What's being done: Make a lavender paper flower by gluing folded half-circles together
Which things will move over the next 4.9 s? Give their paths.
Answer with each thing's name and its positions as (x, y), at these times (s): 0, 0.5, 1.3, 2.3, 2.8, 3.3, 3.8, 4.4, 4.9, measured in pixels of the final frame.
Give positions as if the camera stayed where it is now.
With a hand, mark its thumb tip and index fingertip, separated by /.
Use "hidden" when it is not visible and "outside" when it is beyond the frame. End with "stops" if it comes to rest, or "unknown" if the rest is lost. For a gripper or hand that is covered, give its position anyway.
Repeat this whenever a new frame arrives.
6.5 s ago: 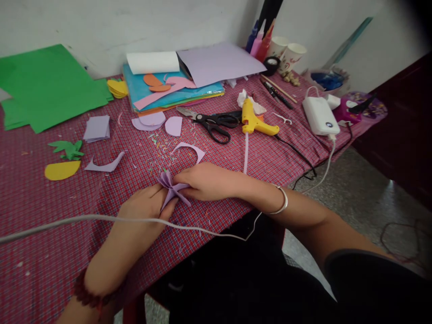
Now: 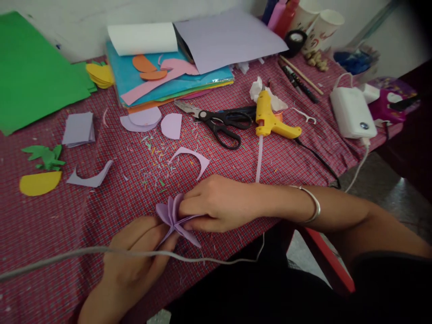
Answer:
lavender paper flower: (174, 222) (175, 218) (158, 196) (166, 193) (137, 191) (90, 199) (140, 201) (155, 199) (151, 205)
right hand: (185, 227)/(191, 225) (185, 217)/(182, 219) (168, 195)/(175, 191) (178, 160)/(199, 168) (176, 164)/(196, 170) (177, 169)/(197, 175) (175, 178)/(192, 183) (174, 193)/(182, 193) (178, 190)/(178, 194)

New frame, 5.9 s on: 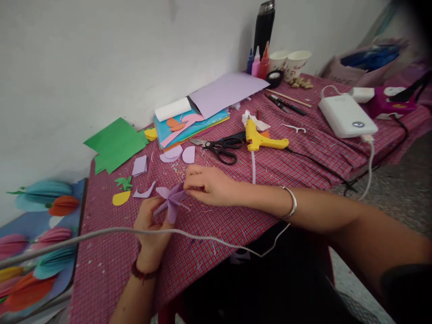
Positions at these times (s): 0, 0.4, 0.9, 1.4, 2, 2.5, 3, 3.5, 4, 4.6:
lavender paper flower: (169, 201) (176, 201) (175, 199) (176, 199) (175, 198) (175, 198) (175, 199) (177, 198) (181, 199) (180, 201)
left hand: (171, 207)/(168, 201) (171, 207)/(176, 207) (170, 206)/(173, 207) (171, 208)/(175, 209) (170, 208)/(174, 207) (170, 205)/(173, 209) (171, 211)/(173, 211) (173, 207)/(175, 208) (176, 205)/(177, 213) (129, 194)/(135, 192)

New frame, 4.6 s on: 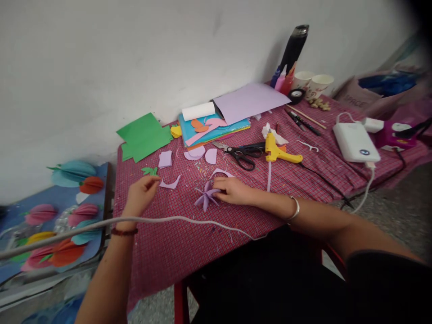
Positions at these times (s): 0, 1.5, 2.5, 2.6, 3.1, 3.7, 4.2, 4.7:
lavender paper flower: (206, 195) (207, 194) (205, 192) (206, 191) (209, 191) (215, 197) (218, 201) (220, 202)
yellow hot glue gun: (275, 150) (275, 150) (275, 150) (275, 150) (275, 150) (274, 146) (259, 192) (250, 194)
left hand: (160, 184)/(163, 183) (205, 206)/(208, 206) (205, 205)/(208, 205) (206, 205)/(208, 205) (206, 205)/(208, 205) (213, 212)/(216, 208) (217, 215)/(220, 211) (218, 214)/(222, 213)
right hand: (215, 194)/(216, 197) (215, 196)/(218, 198) (214, 194)/(215, 195) (214, 193)/(214, 194) (264, 163)/(260, 164) (278, 158)/(278, 148) (264, 208)/(257, 201) (253, 210)/(250, 205)

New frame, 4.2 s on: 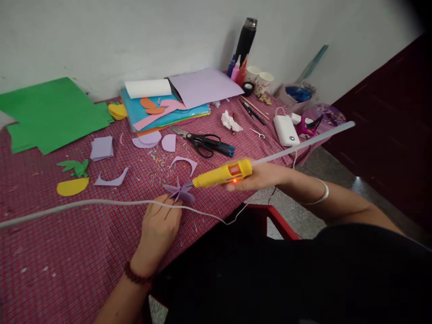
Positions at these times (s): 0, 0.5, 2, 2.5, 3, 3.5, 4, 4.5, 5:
yellow hot glue gun: (221, 175) (212, 179) (216, 175) (214, 177) (213, 180) (212, 181) (213, 181) (213, 182) (217, 176)
left hand: (180, 207)/(183, 203) (180, 207)/(185, 204) (181, 208)/(184, 209) (182, 210)/(187, 208) stops
right hand: (227, 190)/(220, 184) (217, 194)/(214, 190) (216, 193)/(212, 188) (214, 195)/(210, 190) (214, 197)/(210, 192) (213, 199)/(208, 193) (213, 200)/(208, 195) (213, 200)/(207, 195) (216, 193)/(209, 188)

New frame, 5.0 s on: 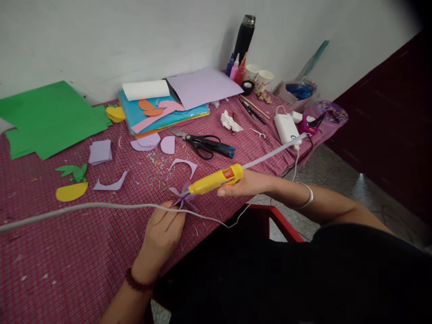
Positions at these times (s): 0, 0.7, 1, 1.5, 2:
lavender paper flower: (182, 196) (181, 191) (180, 191) (174, 199) (173, 203)
yellow hot glue gun: (217, 180) (243, 141) (246, 144) stops
left hand: (182, 215)/(188, 211) (181, 208)/(184, 209) (178, 203)/(180, 208) (174, 213)/(177, 215) (169, 227)/(174, 224)
right hand: (216, 197)/(209, 192) (248, 148)/(248, 136) (220, 171)/(216, 170) (185, 189)/(184, 185) (187, 208)/(188, 206)

